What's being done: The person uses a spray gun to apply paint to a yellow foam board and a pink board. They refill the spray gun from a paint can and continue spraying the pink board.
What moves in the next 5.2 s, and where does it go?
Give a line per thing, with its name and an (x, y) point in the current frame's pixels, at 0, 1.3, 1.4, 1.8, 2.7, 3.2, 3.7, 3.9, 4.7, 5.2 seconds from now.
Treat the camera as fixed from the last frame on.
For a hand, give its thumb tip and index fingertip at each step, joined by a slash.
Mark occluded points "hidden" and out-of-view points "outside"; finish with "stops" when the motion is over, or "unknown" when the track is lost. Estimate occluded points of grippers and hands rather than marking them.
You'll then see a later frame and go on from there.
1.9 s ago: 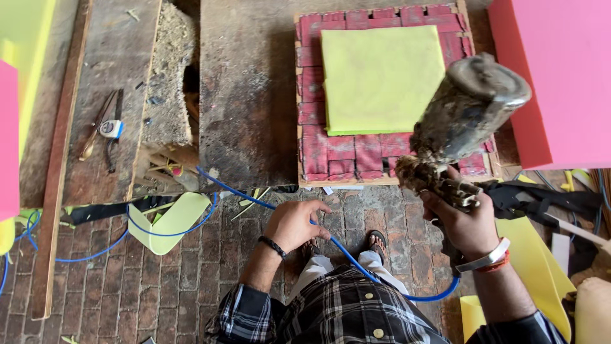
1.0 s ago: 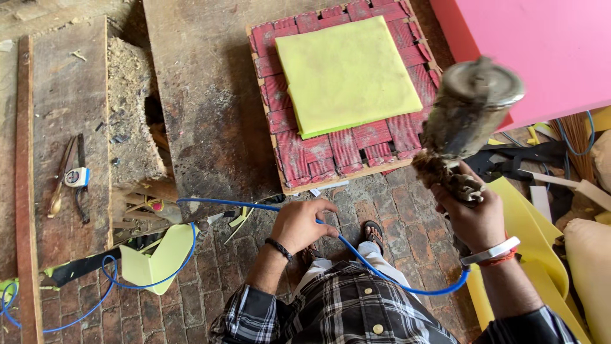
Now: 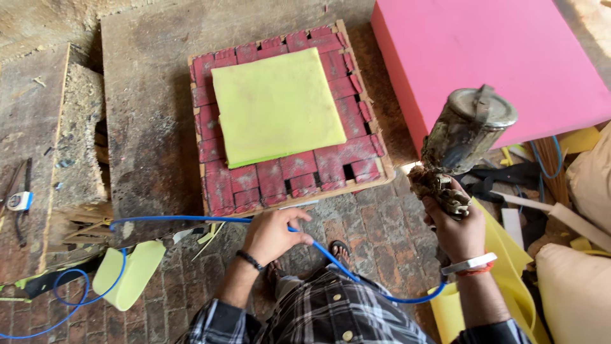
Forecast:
metal spray gun with cup: (453, 159) outside (262, 1) (252, 100) (428, 200) (443, 91) (422, 36) (421, 35) (331, 124) (385, 159)
round metal spray cup lid: (482, 106) outside outside (240, 33) (489, 145) (483, 16) outside outside (347, 53) (438, 93)
blue air hose: (327, 253) (252, 210) (242, 211) (212, 244) (261, 278) (300, 235) (301, 219) (297, 218) (234, 260) (259, 272)
left hand: (313, 241)/(309, 221) (224, 219)/(213, 210) (213, 221)/(203, 212) (189, 237)/(183, 221) (247, 263)/(248, 249) (277, 230)/(273, 216) (278, 221)/(271, 210) (275, 220)/(269, 209) (212, 249)/(209, 235) (240, 259)/(238, 242)
right hand: (426, 198)/(433, 179) (282, 52)/(283, 42) (267, 58)/(270, 38) (255, 145)/(259, 133) (385, 232)/(397, 218) (411, 132)/(422, 113) (399, 79)/(406, 63) (396, 82)/(406, 62) (317, 168)/(324, 150) (354, 203)/(361, 181)

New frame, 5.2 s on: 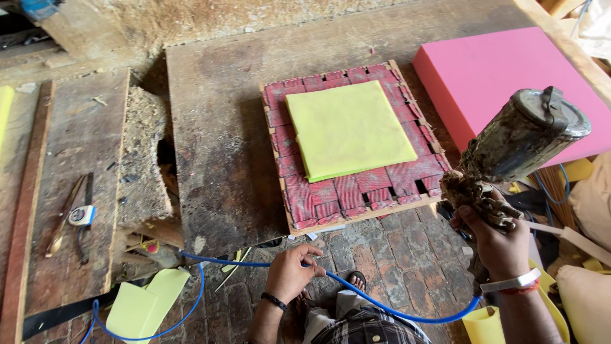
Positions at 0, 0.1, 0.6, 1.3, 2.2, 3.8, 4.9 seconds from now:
metal spray gun with cup: (494, 167) (514, 174) outside (531, 86) (470, 72) (501, 74) hidden
round metal spray cup lid: (551, 112) (572, 118) outside (550, 38) (463, 38) (495, 38) hidden
blue air hose: (346, 284) (353, 286) (445, 297) (475, 228) (464, 238) (475, 222) (466, 216)
left hand: (325, 272)/(320, 256) (334, 274)/(328, 258) (422, 287)/(418, 282) (463, 226)/(447, 227) (508, 200)/(491, 207) (531, 193)/(500, 194) (518, 185)/(493, 189)
right hand: (463, 207)/(465, 189) (483, 213)/(486, 192) (599, 195)/(601, 175) (527, 117)/(523, 103) (478, 93)/(467, 88) (513, 97)/(499, 92) unknown

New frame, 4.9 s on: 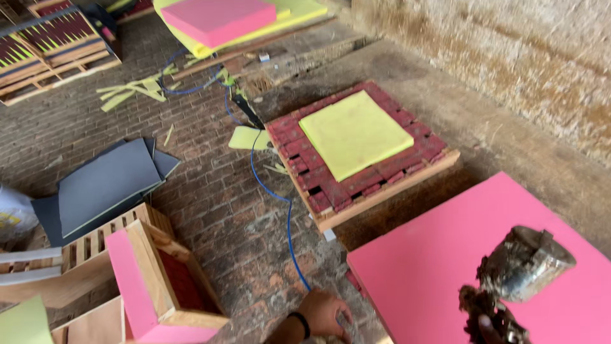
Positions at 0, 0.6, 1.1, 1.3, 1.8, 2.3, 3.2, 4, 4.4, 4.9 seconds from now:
metal spray gun with cup: hidden (501, 282) (493, 276) (491, 274) (490, 274) (490, 275) (498, 269) (507, 279) (526, 303) (519, 301)
round metal spray cup lid: hidden (541, 243) (530, 235) (527, 234) (524, 234) (524, 234) (545, 232) (559, 248) (590, 276) (573, 271)
blue air hose: (300, 273) (302, 270) (298, 271) (297, 273) (294, 275) (294, 275) (319, 287) (329, 312) (345, 333) (330, 297)
left hand: (353, 342)/(349, 324) outside/(350, 323) outside/(346, 276) outside/(345, 279) outside/(342, 280) outside/(340, 277) (192, 205)/(232, 186) (308, 221)/(324, 213) (343, 246)/(353, 241) (231, 194)/(278, 166)

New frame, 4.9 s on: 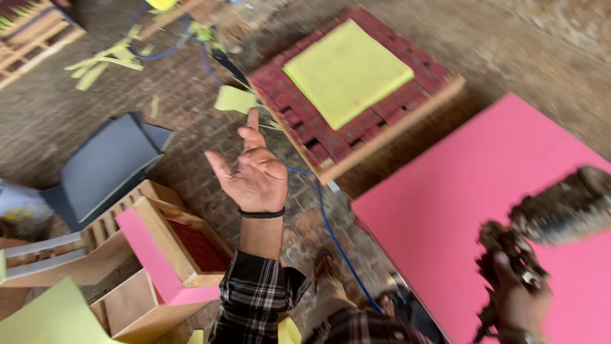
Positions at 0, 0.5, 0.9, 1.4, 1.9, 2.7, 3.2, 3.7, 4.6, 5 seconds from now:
metal spray gun with cup: (535, 225) (519, 210) (515, 207) (527, 218) (509, 217) (567, 222) (585, 189) (559, 173) outside outside
round metal spray cup lid: (599, 186) (578, 166) (576, 162) (589, 177) (564, 172) outside outside outside outside outside
blue air hose: (336, 244) (330, 238) (328, 242) (338, 252) (330, 255) (343, 253) (343, 273) (331, 254) (360, 250) (371, 250)
left hand: (210, 151)/(257, 112) (206, 152)/(255, 115) (230, 152)/(270, 128) (271, 87)/(220, 56) (226, 60)/(235, 59) (200, 86)/(145, 56) (334, 260)/(318, 255) (319, 239)/(308, 234) (345, 232)/(335, 228) (354, 234)/(343, 231)
right hand: (498, 251)/(509, 235) (489, 243)/(494, 229) (486, 238)/(492, 221) (493, 250)/(499, 231) (481, 248)/(487, 228) (523, 243)/(529, 230) (520, 214)/(523, 211) (497, 200)/(523, 193) (554, 182)/(595, 176) (578, 177)/outside

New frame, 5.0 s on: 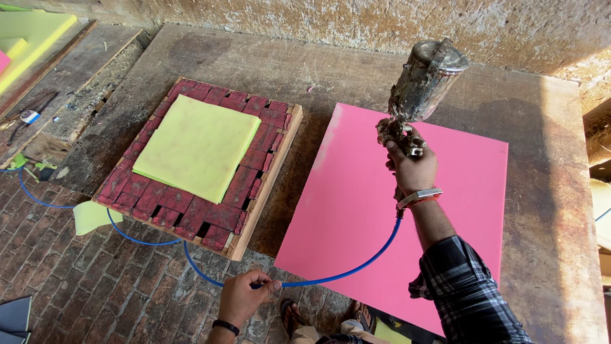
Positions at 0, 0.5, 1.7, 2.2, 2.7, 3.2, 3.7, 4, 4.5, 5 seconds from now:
metal spray gun with cup: (411, 105) (440, 109) (584, 156) outside outside (608, 247) (591, 319) (488, 288) (194, 275) (104, 251)
round metal spray cup lid: (440, 54) (470, 58) outside outside outside outside outside (550, 253) (185, 230) (43, 236)
blue air hose: (303, 283) (317, 285) (369, 292) (380, 295) (378, 312) (371, 338) outside outside outside outside
left hand: (281, 281)/(271, 284) (297, 283)/(286, 285) (346, 287)/(338, 285) (358, 289)/(351, 288) (354, 305)/(346, 300) (349, 324)/(342, 314) outside/(323, 335) outside/(281, 329) outside/(73, 287) (28, 274)/(28, 205)
right hand: (390, 144)/(406, 125) (414, 146)/(430, 129) (539, 186)/(541, 186) (573, 201)/(576, 200) (571, 232)/(575, 230) (557, 276)/(569, 266) (537, 343)/(545, 340) (447, 324)/(465, 299) (206, 319)/(206, 295) (118, 284)/(114, 262)

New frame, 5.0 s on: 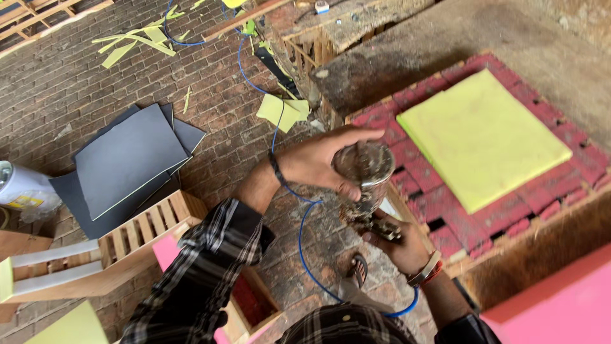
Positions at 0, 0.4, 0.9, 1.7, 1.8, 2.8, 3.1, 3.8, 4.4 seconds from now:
metal spray gun with cup: (365, 196) (345, 146) (343, 107) (402, 93) (403, 94) (178, 207) (67, 190) (32, 81) (87, 15)
round metal spray cup lid: (364, 161) (337, 107) (339, 48) (351, 81) (352, 82) (335, 97) (335, 97) hidden hidden
blue air hose: (305, 268) (311, 191) (299, 137) (317, 119) (317, 117) (230, 117) (183, 126) (106, 112) (100, 65)
left hand: (357, 198)/(381, 130) (345, 131)/(345, 73) (336, 45)/(350, 50) (350, 52)/(365, 77) (352, 53)/(365, 79) (299, 154)/(278, 167) (198, 192)/(181, 191) (65, 167)/(68, 154) (48, 84)/(56, 75)
right hand: (361, 236)/(362, 209) (347, 176)/(357, 151) (333, 131)/(352, 118) (369, 103)/(396, 109) (369, 104)/(395, 111) (184, 177)/(188, 190) (97, 166)/(92, 178) (60, 80)/(55, 83) (98, 24)/(98, 20)

